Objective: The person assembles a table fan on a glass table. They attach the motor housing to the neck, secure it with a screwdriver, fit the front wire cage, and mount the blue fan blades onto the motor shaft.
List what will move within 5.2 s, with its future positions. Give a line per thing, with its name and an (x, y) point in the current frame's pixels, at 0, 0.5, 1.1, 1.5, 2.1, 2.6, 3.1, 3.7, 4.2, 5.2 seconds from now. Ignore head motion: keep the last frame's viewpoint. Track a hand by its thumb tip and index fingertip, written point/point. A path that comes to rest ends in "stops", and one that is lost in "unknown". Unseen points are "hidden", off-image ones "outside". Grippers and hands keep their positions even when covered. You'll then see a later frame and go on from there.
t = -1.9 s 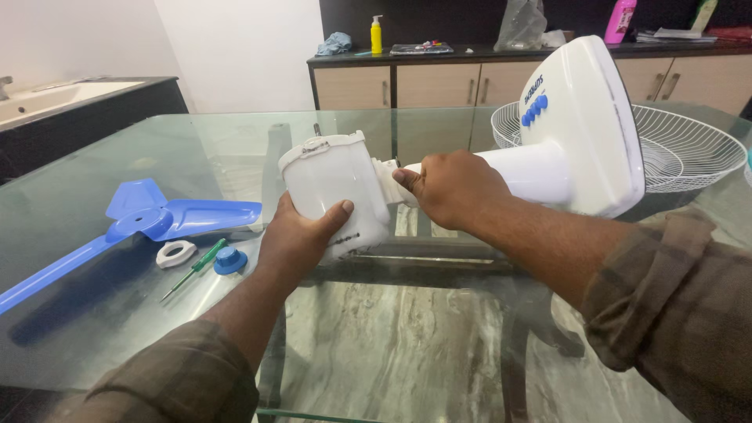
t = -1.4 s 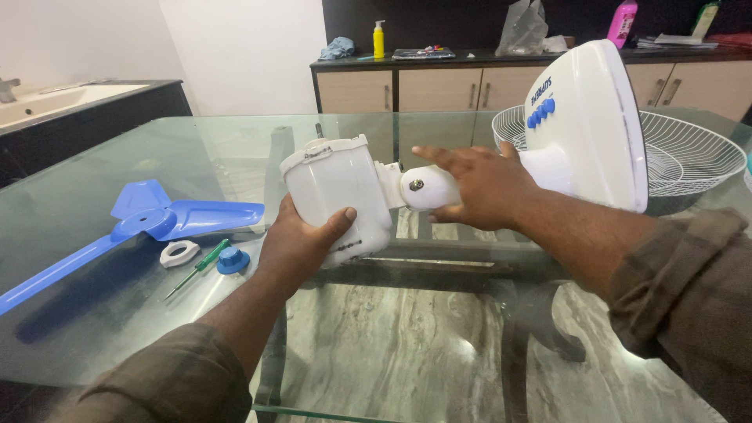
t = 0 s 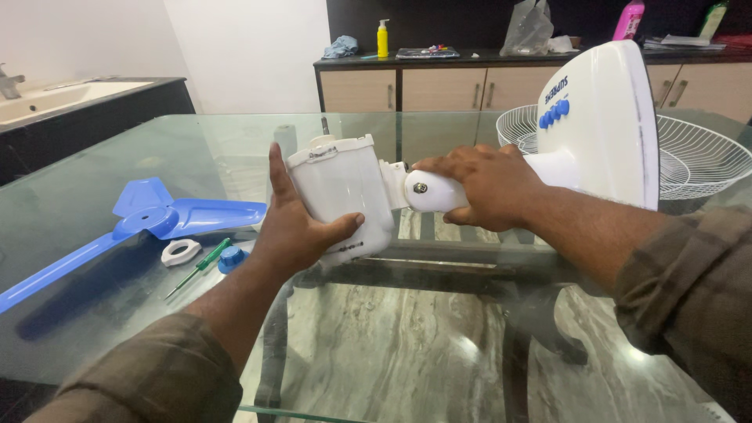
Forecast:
left hand: (359, 218)/(268, 144) (378, 220)/(301, 147) (381, 218)/(307, 141) stops
right hand: (448, 224)/(421, 167) (446, 225)/(422, 168) (415, 198)/(425, 185) (411, 189)/(436, 191) (410, 201)/(437, 178) (415, 197)/(439, 190) (405, 177)/(435, 208) (418, 197)/(441, 191) (414, 177)/(430, 205) (412, 174)/(433, 217)

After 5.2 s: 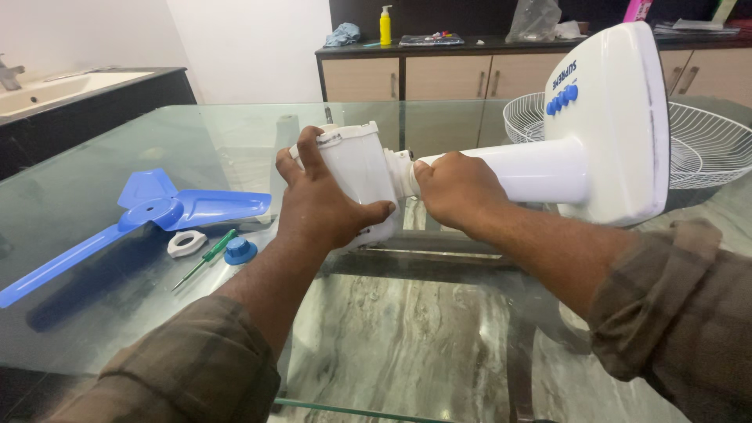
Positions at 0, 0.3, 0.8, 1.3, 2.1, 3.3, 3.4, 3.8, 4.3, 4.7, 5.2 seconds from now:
white table fan body (motor housing, neck and base): (456, 174) (454, 177) (453, 182) (453, 206) (447, 203) (457, 202) (456, 202) (454, 202) (457, 190) stops
green-handled screwdriver: (209, 255) (209, 255) (209, 255) (215, 250) (221, 245) (471, 153) (471, 152) (467, 151) (473, 133) (470, 135) (465, 133)
left hand: (387, 210)/(312, 129) (385, 208)/(310, 127) (383, 212)/(311, 125) (378, 207)/(322, 174) (215, 247)/(209, 247) (357, 155)/(306, 156) (347, 158)/(341, 189) (345, 176)/(345, 199) (357, 170)/(307, 163) (371, 167)/(295, 158) (366, 169)/(297, 160)
right hand: (417, 164)/(438, 208) (417, 206)/(454, 179) (444, 215)/(424, 160) (449, 239)/(422, 192) (446, 235)/(422, 188) (483, 117)/(476, 136) (482, 118)/(478, 135) (478, 119)/(475, 138) (492, 100)/(481, 125) (486, 98)/(477, 120) (476, 92)/(475, 110)

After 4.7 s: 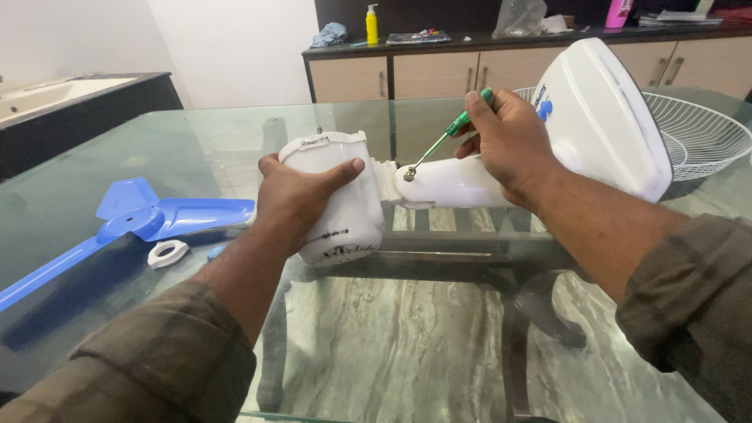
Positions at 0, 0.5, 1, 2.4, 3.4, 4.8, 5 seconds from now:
green-handled screwdriver: (452, 129) (445, 127) (422, 128) (418, 134) stops
right hand: (470, 92)/(462, 115) (459, 87)/(459, 105) (417, 107)/(426, 72) (398, 111)/(430, 97) (400, 105)/(406, 79) (399, 106)/(434, 95) (398, 119)/(407, 89)

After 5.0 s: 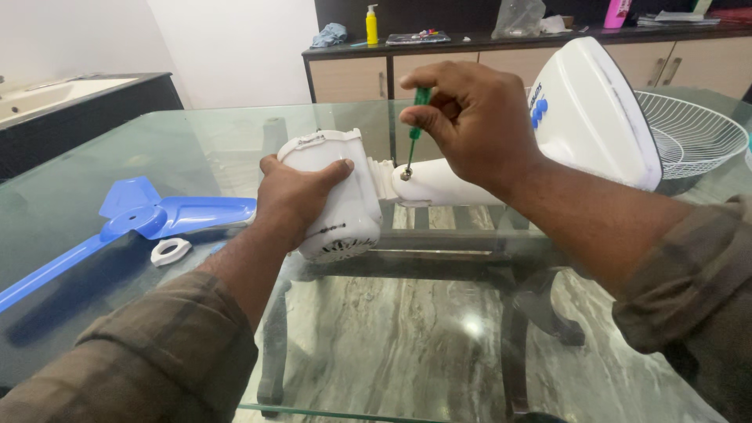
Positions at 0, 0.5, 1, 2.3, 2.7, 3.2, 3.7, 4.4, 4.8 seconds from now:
right hand: (399, 117)/(408, 87) (409, 108)/(427, 73) (409, 104)/(424, 90) (409, 97)/(406, 83) (409, 101)/(441, 100) (415, 91)/(420, 75) (406, 103)/(436, 68) (404, 91)/(433, 80) (421, 96)/(428, 74)

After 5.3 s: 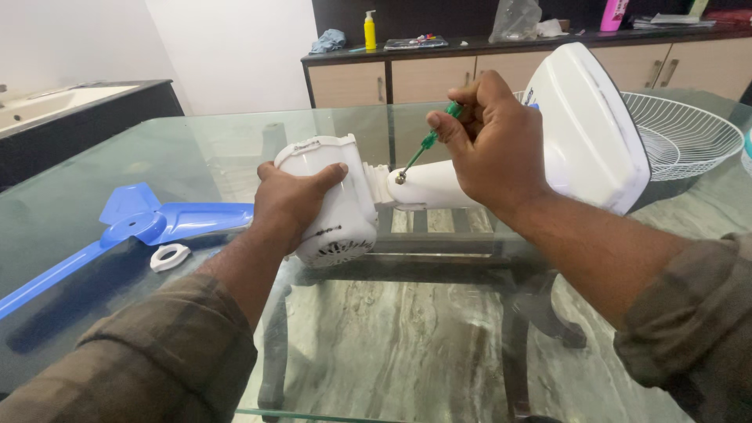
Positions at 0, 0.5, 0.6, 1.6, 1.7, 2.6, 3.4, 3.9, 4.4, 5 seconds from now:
green-handled screwdriver: (428, 141) (415, 147) (421, 148) (415, 136) (413, 139) (418, 142) (411, 156) (408, 146) (423, 141) (409, 155)
right hand: (430, 117)/(457, 107) (411, 129)/(430, 114) (410, 122)/(443, 117) (405, 105)/(417, 89) (417, 115)/(416, 85) (410, 116)/(437, 106) (395, 141)/(426, 136) (403, 126)/(404, 100) (412, 107)/(429, 97) (387, 140)/(423, 134)

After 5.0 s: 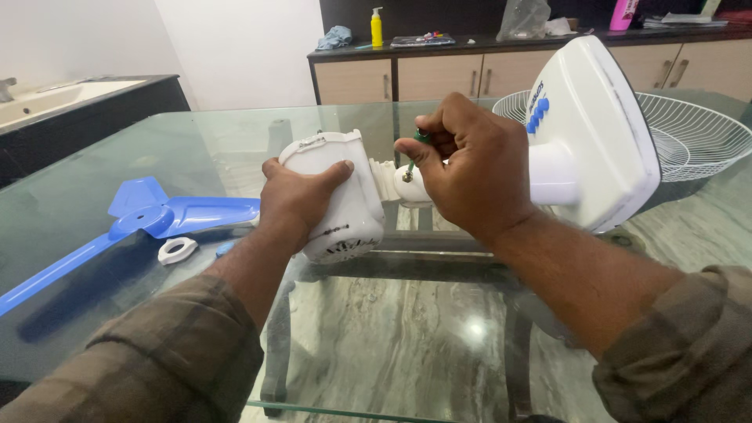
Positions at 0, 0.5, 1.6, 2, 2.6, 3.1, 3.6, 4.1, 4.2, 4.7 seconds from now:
right hand: (393, 141)/(429, 134) (407, 131)/(413, 117) (410, 133)/(443, 125) (425, 136)/(438, 100) (411, 134)/(428, 115) (412, 131)/(429, 128) (440, 133)/(440, 114) (415, 146)/(432, 122) (421, 135)/(430, 127) (429, 143)/(448, 140)

